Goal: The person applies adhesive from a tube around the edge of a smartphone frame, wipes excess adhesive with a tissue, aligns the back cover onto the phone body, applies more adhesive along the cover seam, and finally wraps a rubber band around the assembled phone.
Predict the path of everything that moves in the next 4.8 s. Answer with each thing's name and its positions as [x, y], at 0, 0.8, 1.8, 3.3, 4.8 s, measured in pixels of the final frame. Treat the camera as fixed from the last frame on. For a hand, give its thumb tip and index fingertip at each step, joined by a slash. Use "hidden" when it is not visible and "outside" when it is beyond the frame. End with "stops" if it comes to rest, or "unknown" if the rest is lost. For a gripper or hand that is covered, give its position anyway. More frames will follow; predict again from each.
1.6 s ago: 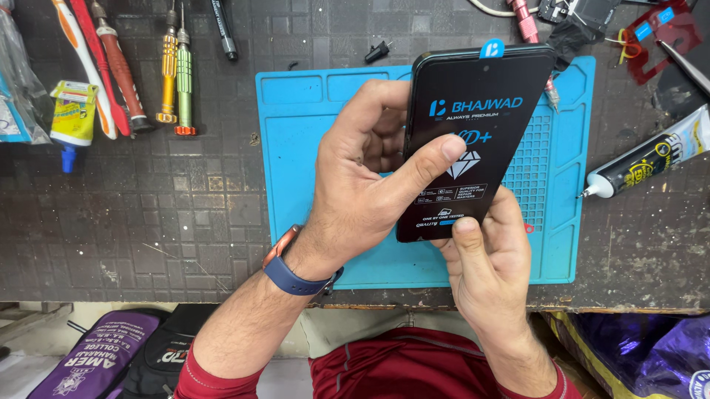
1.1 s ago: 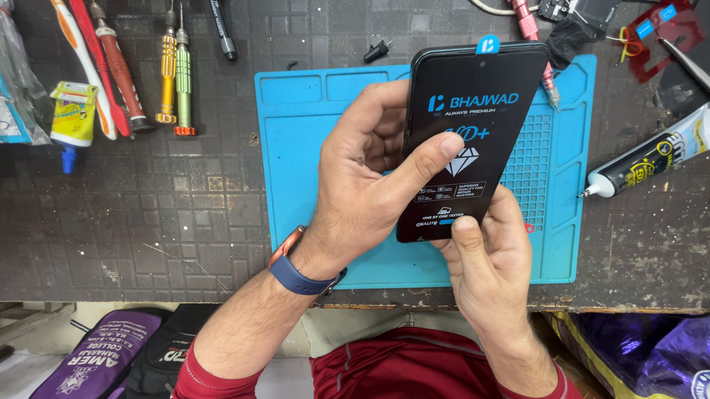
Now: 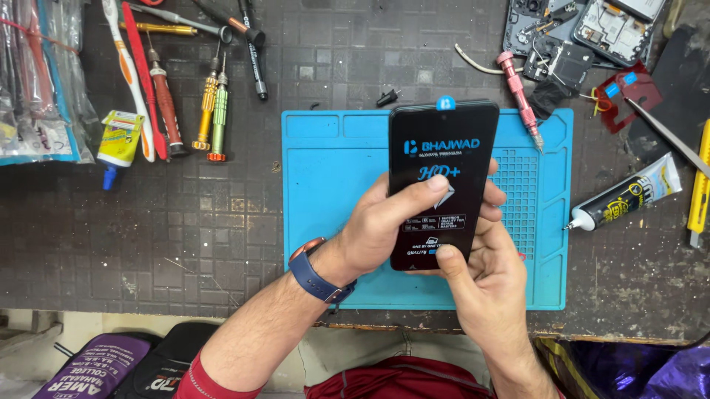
black smartphone: [442, 186] [439, 180] [493, 184] [501, 197] [453, 205]
printed clear screen film: [442, 186] [442, 181] [505, 178] [508, 191] [457, 206]
left hand: [442, 177]/[485, 172] [446, 178]/[483, 155] [117, 283]/[70, 277] [437, 195]/[436, 172] [469, 192]/[493, 190]
right hand: [444, 248]/[450, 216] [449, 239]/[449, 222] [474, 229]/[479, 203] [486, 240]/[488, 211] [512, 171]/[517, 166]

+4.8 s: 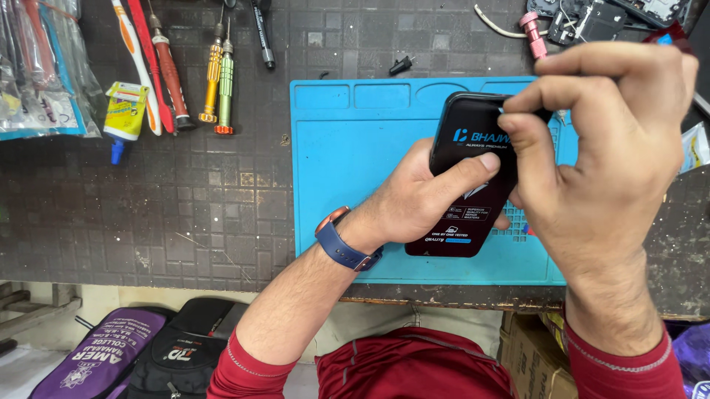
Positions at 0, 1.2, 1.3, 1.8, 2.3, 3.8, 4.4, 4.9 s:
black smartphone: [468, 175] [378, 117] [374, 114] [391, 119] [459, 174] [427, 185] [509, 313] [499, 335]
printed clear screen film: [470, 177] [647, 248] [667, 255] [642, 258] stops
pink rubber band: [438, 225] [438, 225] [438, 225] [458, 207] hidden [433, 185] [511, 319] [496, 352]
left hand: [486, 161]/[510, 159] [337, 70]/[400, 43] [339, 70]/[401, 47] [371, 82]/[437, 91] [460, 145]/[508, 139] [404, 158]/[463, 126] [428, 321]/[455, 304] [523, 395]/[514, 333]

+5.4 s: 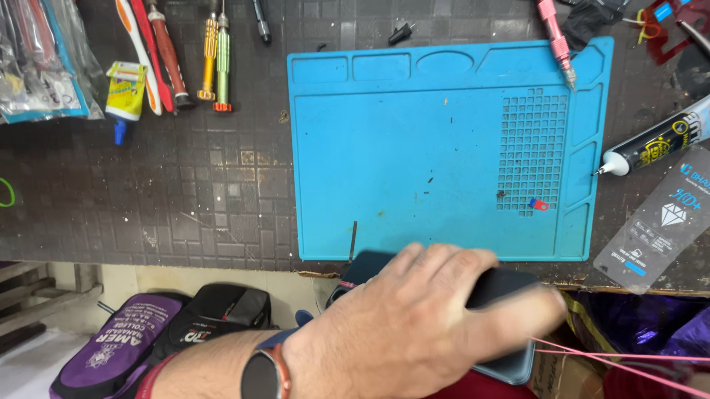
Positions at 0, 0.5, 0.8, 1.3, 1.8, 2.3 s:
black smartphone: [455, 310] [521, 316] [458, 277] [472, 256] [489, 283] [506, 211]
pink rubber band: [610, 360] [555, 311] [470, 278] [458, 265] [465, 277] [507, 188]
left hand: [493, 332]/[551, 298] [520, 343]/[505, 308] [474, 281]/[454, 255] [430, 234]/[445, 218] [459, 268]/[471, 241] [506, 204]/[498, 166]
right hand: outside/[688, 374] [640, 265]/[616, 256] [603, 242]/[577, 214] [557, 266]/[518, 226] [588, 288]/[566, 206] [532, 252]/[526, 187]

